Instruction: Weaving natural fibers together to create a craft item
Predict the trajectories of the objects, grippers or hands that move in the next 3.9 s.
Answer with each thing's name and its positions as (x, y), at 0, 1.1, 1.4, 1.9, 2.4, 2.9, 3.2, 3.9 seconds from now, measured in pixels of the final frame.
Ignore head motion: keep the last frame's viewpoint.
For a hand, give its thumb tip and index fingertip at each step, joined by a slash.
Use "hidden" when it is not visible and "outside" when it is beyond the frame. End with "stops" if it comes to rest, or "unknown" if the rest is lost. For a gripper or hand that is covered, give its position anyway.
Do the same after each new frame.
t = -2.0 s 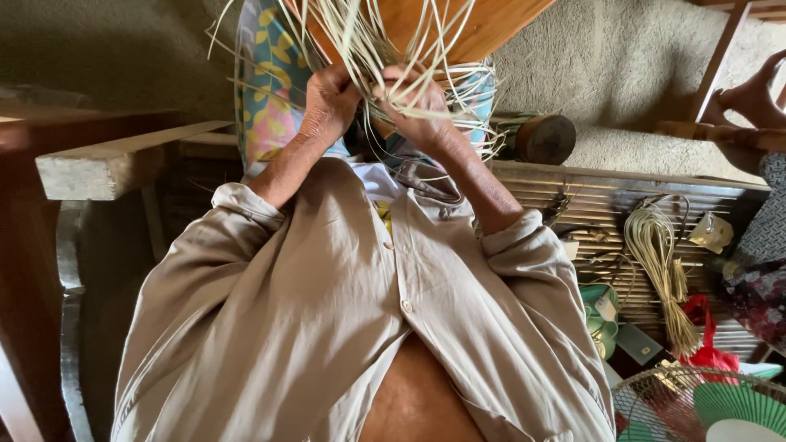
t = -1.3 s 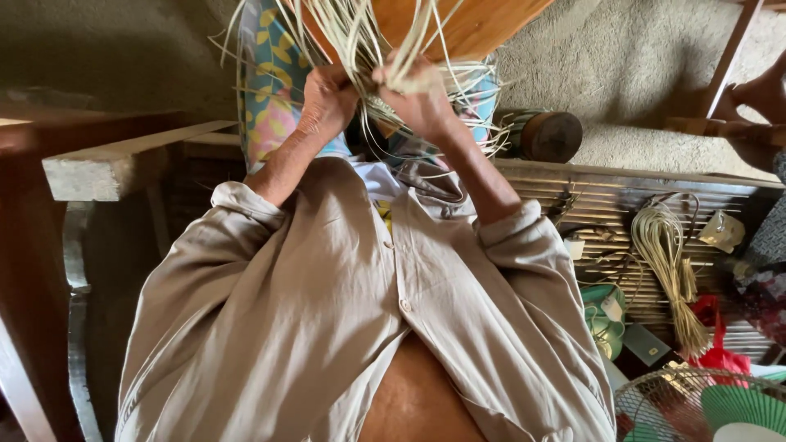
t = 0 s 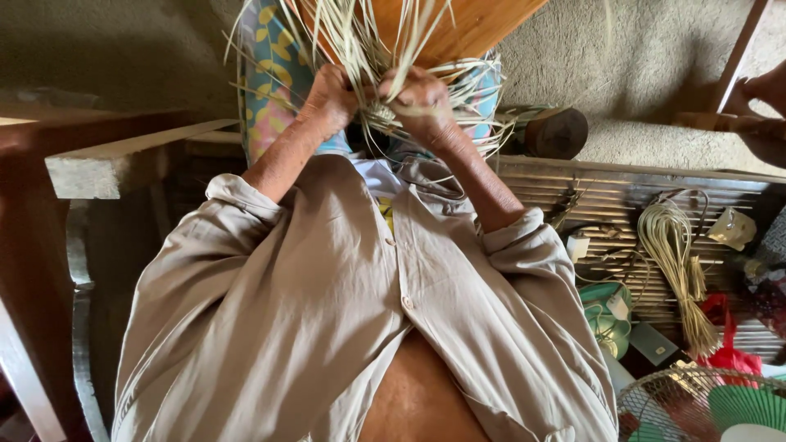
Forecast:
left hand: (385, 89)/(382, 90) (371, 79)/(379, 79) (341, 105)/(352, 84) (349, 100)/(363, 92) (374, 89)/(370, 92) (363, 81)/(377, 91) (357, 98)/(362, 99) (339, 111)/(353, 105)
right hand: (379, 88)/(377, 97) (389, 63)/(377, 60) (384, 76)/(380, 80) (386, 77)/(389, 95) (380, 77)/(377, 81) (381, 70)/(379, 76) (395, 88)/(387, 88) (386, 96)/(382, 85)

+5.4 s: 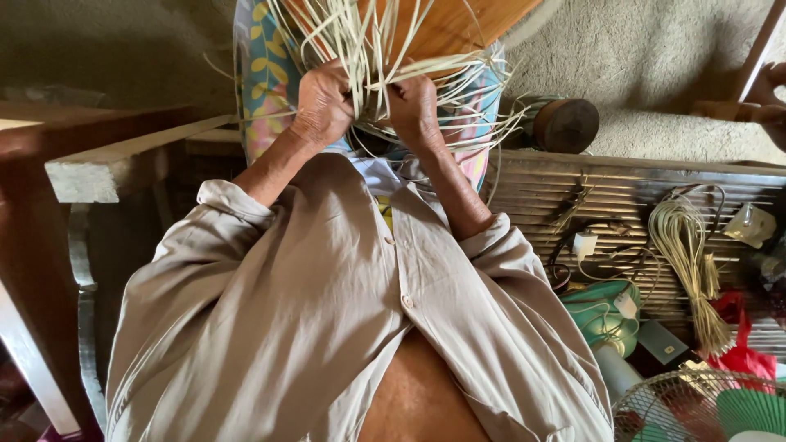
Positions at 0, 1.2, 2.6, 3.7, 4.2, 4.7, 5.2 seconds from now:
woven straw piece with long loose strands: (371, 103) (359, 98) (366, 100) (379, 63) (387, 73) (380, 83) (377, 80)
left hand: (336, 96)/(343, 89) (363, 72)/(361, 82) (347, 68)/(351, 62) (369, 44)/(360, 61) (376, 51)/(381, 54) unknown
right hand: (380, 80)/(389, 97) (373, 121)/(371, 96) (389, 107)/(388, 102) (539, 84)/(530, 82) (375, 143)/(373, 112) (397, 136)/(408, 141) (381, 131)/(395, 142)

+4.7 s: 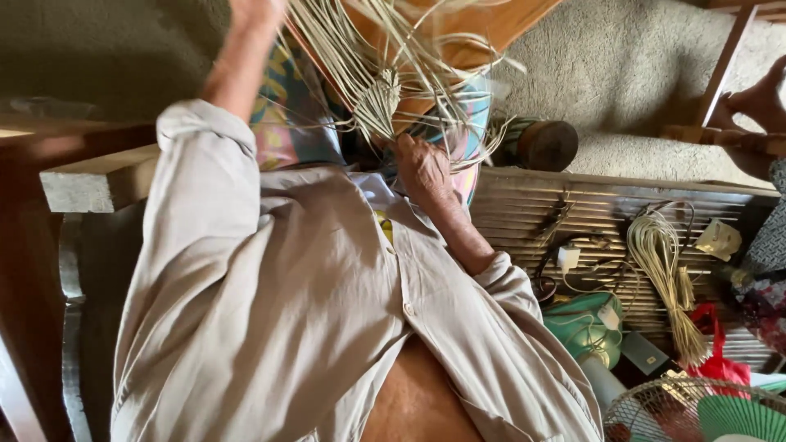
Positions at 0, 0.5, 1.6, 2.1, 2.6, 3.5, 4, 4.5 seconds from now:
woven straw piece with long loose strands: (378, 96) (375, 93) (375, 86) (377, 93) (376, 99) (395, 88) (389, 90) (380, 90)
right hand: (393, 147)/(404, 152) (378, 141)/(391, 152) (396, 82)/(385, 70) (384, 71)/(382, 71) (383, 95)/(379, 77) (370, 125)/(375, 109) stops

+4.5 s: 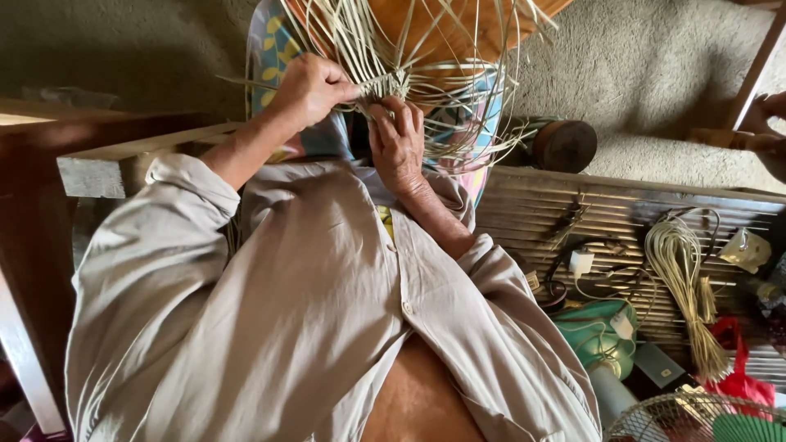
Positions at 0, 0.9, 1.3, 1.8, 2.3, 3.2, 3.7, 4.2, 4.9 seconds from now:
woven straw piece with long loose strands: (382, 86) (387, 97) (391, 95) (385, 97) (372, 98) (373, 103) (381, 102) stops
left hand: (361, 91)/(347, 100) (363, 99)/(359, 107) (364, 99)/(351, 109) (357, 97)/(339, 106) (363, 91)/(356, 105) (366, 90)/(368, 95) (368, 96)/(359, 104) (371, 86)/(372, 93) (378, 91)/(378, 90)
right hand: (374, 118)/(373, 106) (356, 147)/(370, 103) (370, 154)/(386, 145) (440, 87)/(440, 86) (358, 84)/(354, 76) (361, 80)/(357, 76) (370, 71)/(368, 63) (375, 86)/(373, 83) (385, 89)/(401, 67)

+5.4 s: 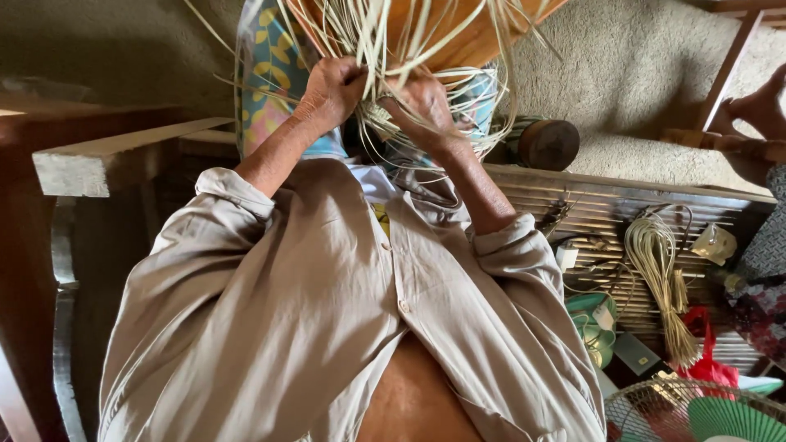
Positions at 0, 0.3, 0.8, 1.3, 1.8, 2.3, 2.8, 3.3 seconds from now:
left hand: (367, 73)/(371, 85) (378, 89)/(380, 90) (363, 90)/(374, 83) (371, 87)/(373, 91) (368, 87)/(378, 86) (364, 81)/(364, 81) (378, 77)/(382, 89) (358, 76)/(365, 68)
right hand: (379, 86)/(387, 98) (386, 66)/(390, 66) (388, 93)/(387, 95) (388, 74)/(389, 82) (388, 71)/(381, 63) (380, 94)/(385, 85) (390, 65)/(400, 56) (398, 73)/(398, 74)

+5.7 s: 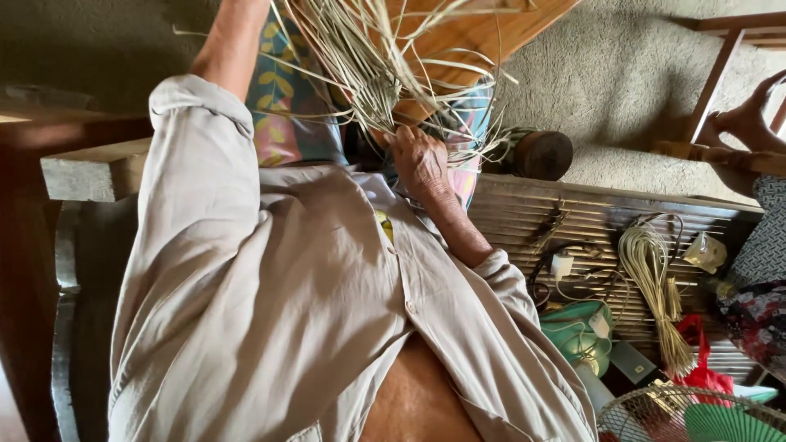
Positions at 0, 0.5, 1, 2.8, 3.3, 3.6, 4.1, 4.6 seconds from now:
woven straw piece with long loose strands: (377, 96) (382, 74) hidden (382, 123) (378, 116) (387, 103) (388, 90) (375, 85)
right hand: (387, 140)/(402, 144) (444, 161)/(457, 165) (425, 169)/(451, 134) (382, 168)/(382, 158) (381, 164)/(381, 151) (393, 158)/(394, 143) (370, 120)/(380, 124) (358, 118)/(371, 129)

